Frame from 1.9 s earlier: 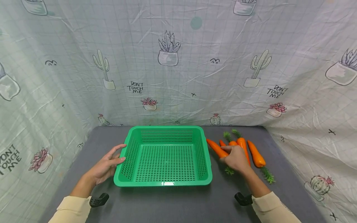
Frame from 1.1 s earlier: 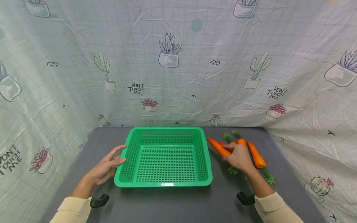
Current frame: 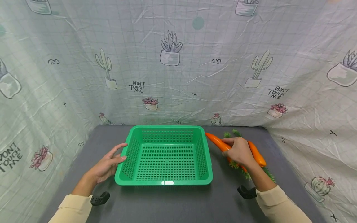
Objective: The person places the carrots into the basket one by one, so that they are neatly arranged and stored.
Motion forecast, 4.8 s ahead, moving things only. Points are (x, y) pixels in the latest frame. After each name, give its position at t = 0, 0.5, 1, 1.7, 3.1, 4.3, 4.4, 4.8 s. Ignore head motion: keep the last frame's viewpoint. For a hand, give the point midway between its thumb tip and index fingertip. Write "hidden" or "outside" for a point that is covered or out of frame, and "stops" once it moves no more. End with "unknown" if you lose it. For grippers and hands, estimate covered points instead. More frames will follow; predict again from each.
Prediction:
orange carrot with green leaves: (219, 143) (217, 142) (214, 141) (209, 140) (196, 136) (184, 134) (184, 134) (179, 133)
right hand: (222, 147) (220, 145) (217, 144) (212, 143) (201, 139) (189, 136) (188, 136) (184, 135)

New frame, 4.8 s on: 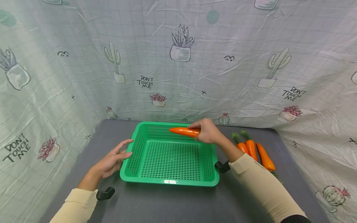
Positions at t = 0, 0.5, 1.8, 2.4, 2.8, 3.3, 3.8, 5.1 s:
orange carrot with green leaves: (186, 132) (182, 131) (176, 134) (175, 136) (174, 138) (174, 139) (174, 141) (173, 144)
right hand: (191, 134) (187, 133) (181, 136) (180, 137) (178, 140) (177, 141) stops

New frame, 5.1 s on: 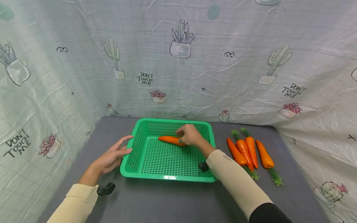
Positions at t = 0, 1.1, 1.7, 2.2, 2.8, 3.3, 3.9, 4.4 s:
right hand: (175, 138) (195, 128) (205, 125) (213, 128) (220, 131) (226, 135) (233, 140) (237, 145)

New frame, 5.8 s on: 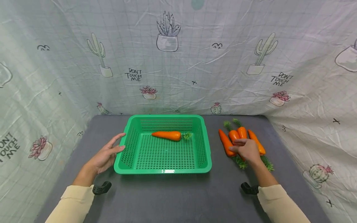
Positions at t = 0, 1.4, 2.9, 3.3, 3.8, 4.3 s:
orange carrot with green leaves: (227, 144) (222, 143) (219, 134) (217, 132) (212, 131) (206, 131)
right hand: (230, 146) (224, 147) (223, 138) (221, 136) (216, 136) (211, 135)

